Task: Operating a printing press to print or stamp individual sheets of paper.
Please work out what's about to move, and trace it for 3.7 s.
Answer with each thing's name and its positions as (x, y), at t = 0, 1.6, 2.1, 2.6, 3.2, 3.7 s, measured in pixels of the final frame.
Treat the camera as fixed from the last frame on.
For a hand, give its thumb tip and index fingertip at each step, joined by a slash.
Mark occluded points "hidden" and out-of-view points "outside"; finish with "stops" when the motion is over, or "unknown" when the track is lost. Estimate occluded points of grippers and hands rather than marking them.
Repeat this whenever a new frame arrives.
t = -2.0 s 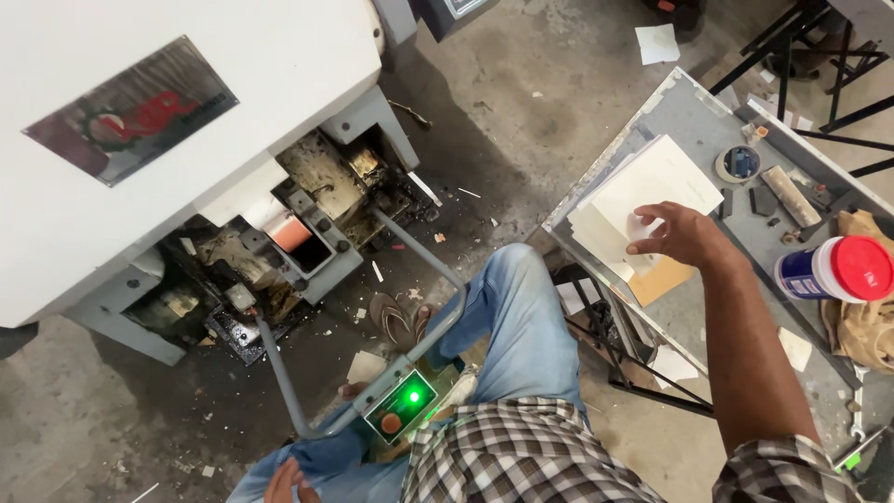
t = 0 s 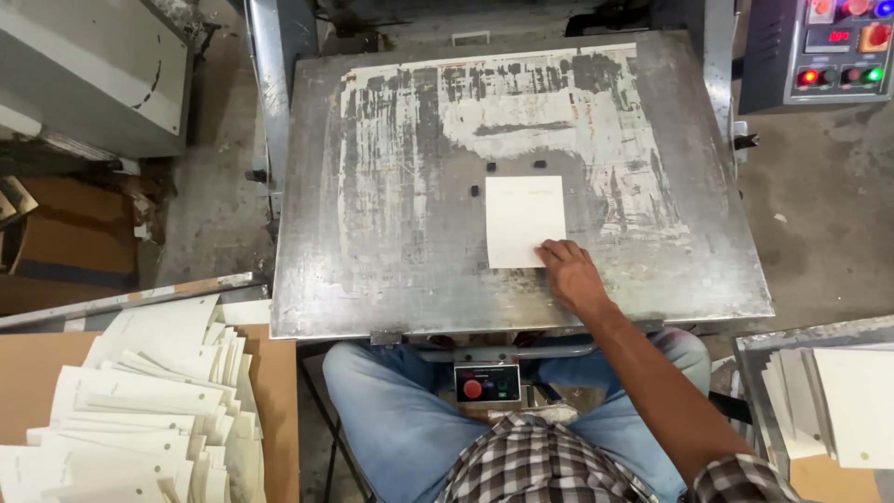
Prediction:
cream paper sheet: (525, 221) (545, 73) (545, 73) (545, 73) (545, 73) (516, 215)
cream paper sheet: (859, 407) (859, 407) (859, 407) outside outside outside
right hand: (554, 271)/(541, 249) (587, 232)/(596, 209) (780, 391)/(849, 372) (812, 416)/(849, 396) (834, 427)/(853, 406) outside

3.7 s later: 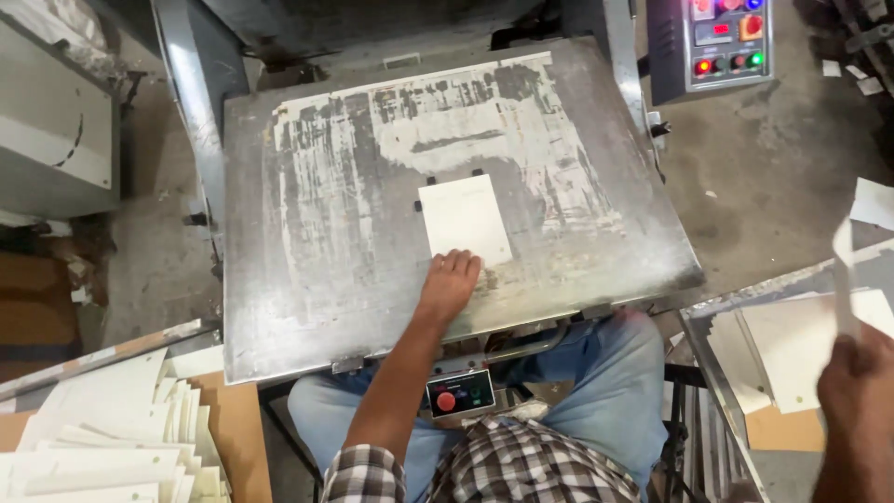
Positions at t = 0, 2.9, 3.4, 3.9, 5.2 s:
cream paper sheet: (844, 277) hidden hidden hidden (468, 230)
cream paper sheet: (802, 347) (802, 347) (803, 347) (805, 352) (839, 322)
right hand: (849, 338)/(838, 331) (712, 339)/(755, 313) (746, 369)/(774, 342) (739, 370)/(770, 349) (832, 374)/(820, 356)

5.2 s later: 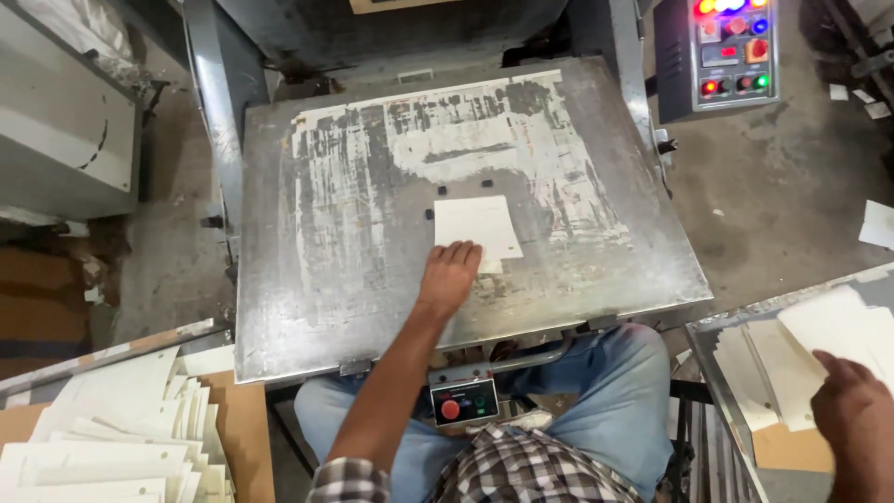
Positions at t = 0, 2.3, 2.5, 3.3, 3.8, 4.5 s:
cream paper sheet: (842, 333) (491, 40) (479, 158) (674, 109) (489, 246) (479, 235)
right hand: (833, 384)/(822, 366) (529, 64)/(533, 43) (543, 162)/(531, 151) (691, 192)/(683, 172) (523, 286)/(507, 272) (507, 280)/(496, 262)

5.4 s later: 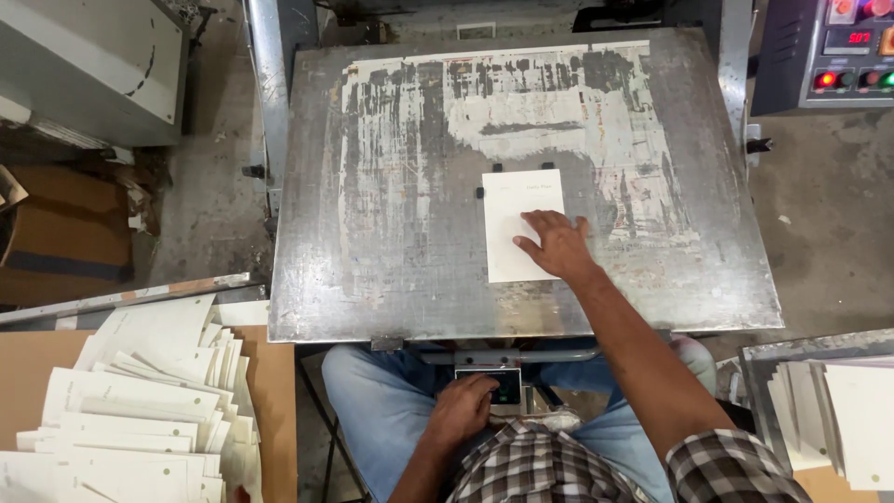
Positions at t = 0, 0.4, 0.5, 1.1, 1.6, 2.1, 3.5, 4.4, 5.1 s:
cream paper sheet: (524, 225) (534, 232) (531, 227) hidden hidden hidden (526, 203) stops
cream paper sheet: (862, 425) (862, 425) (862, 425) (862, 425) outside outside (884, 320) (564, 283) (692, 287)
left hand: (487, 396)/(495, 383) (489, 400)/(497, 386) (487, 396)/(494, 384) (473, 380)/(480, 366) (474, 376)/(479, 363) (477, 376)/(481, 363) (490, 343)/(494, 323) (485, 287)/(487, 277) (494, 263)/(491, 234)
right hand: (517, 240)/(526, 215) (519, 216)/(532, 199) (518, 207)/(528, 187) (782, 366)/(817, 344) (814, 397)/(845, 382) (828, 395)/(841, 381) outside/(881, 343) (595, 286)/(599, 269) (707, 323)/(718, 313)

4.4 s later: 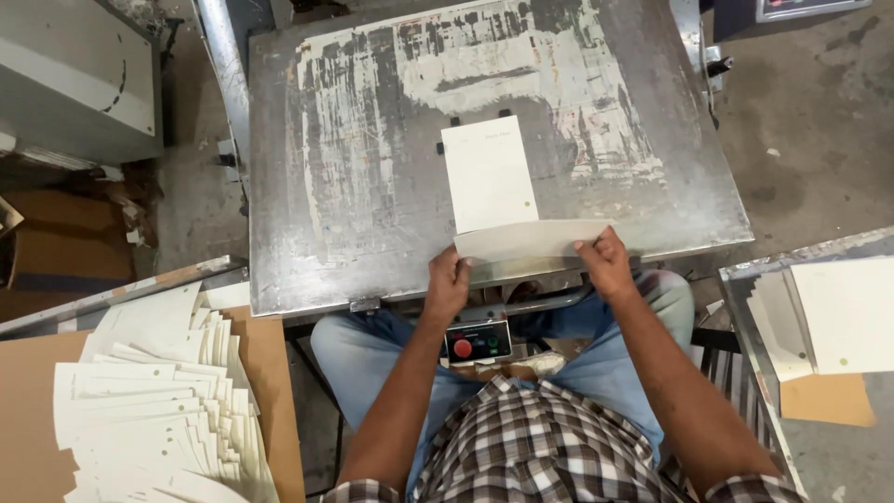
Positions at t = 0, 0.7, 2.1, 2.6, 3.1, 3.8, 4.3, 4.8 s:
cream paper sheet: (490, 173) (488, 167) outside hidden hidden hidden hidden hidden
cream paper sheet: (532, 240) (653, 229) hidden hidden (511, 247) (521, 235) (539, 219) (520, 196)
left hand: (469, 258)/(470, 248) (475, 233)/(469, 205) outside (220, 466)/(202, 468) (456, 270)/(423, 231) (463, 252)/(461, 246) (466, 255)/(462, 236) (504, 341)/(507, 330)
right hand: (578, 245)/(581, 227) (690, 268)/(701, 256) unknown

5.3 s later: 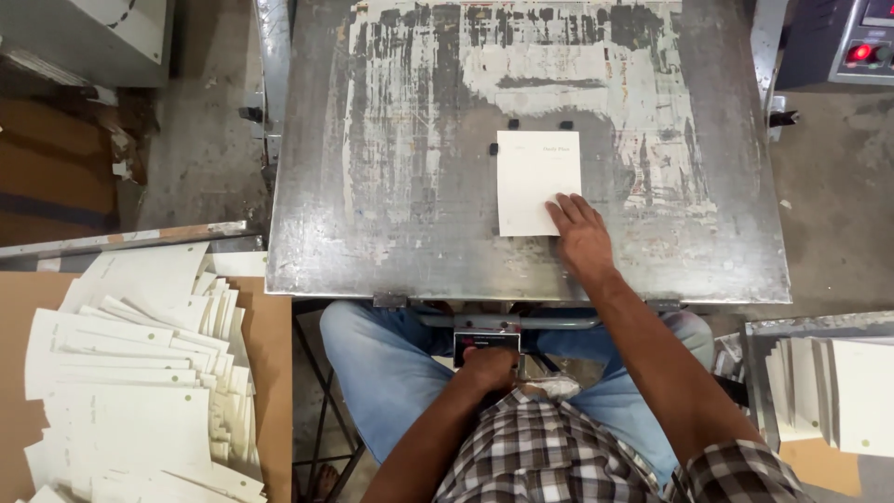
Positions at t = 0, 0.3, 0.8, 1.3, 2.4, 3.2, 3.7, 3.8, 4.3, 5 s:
cream paper sheet: (539, 183) (541, 181) (539, 183) (539, 180) (542, 187) hidden hidden hidden hidden (535, 161)
cream paper sheet: (866, 398) (866, 398) (866, 398) (866, 398) (866, 398) (866, 398) (866, 398) (866, 398) outside outside
left hand: (514, 378)/(514, 368) (506, 385)/(513, 371) (500, 383)/(507, 374) (495, 386)/(507, 375) (510, 375)/(509, 367) (489, 347)/(492, 332) (481, 340)/(483, 323) (480, 338)/(482, 323) (476, 336)/(477, 320) (540, 236)/(540, 196)
right hand: (569, 235)/(552, 203) (568, 235)/(553, 202) (569, 238)/(553, 203) (569, 235)/(553, 201) (537, 202)/(563, 169) (585, 218)/(591, 208) (789, 345)/(850, 330) (791, 355)/(857, 343) (818, 374)/(848, 356) (837, 385)/(844, 370)

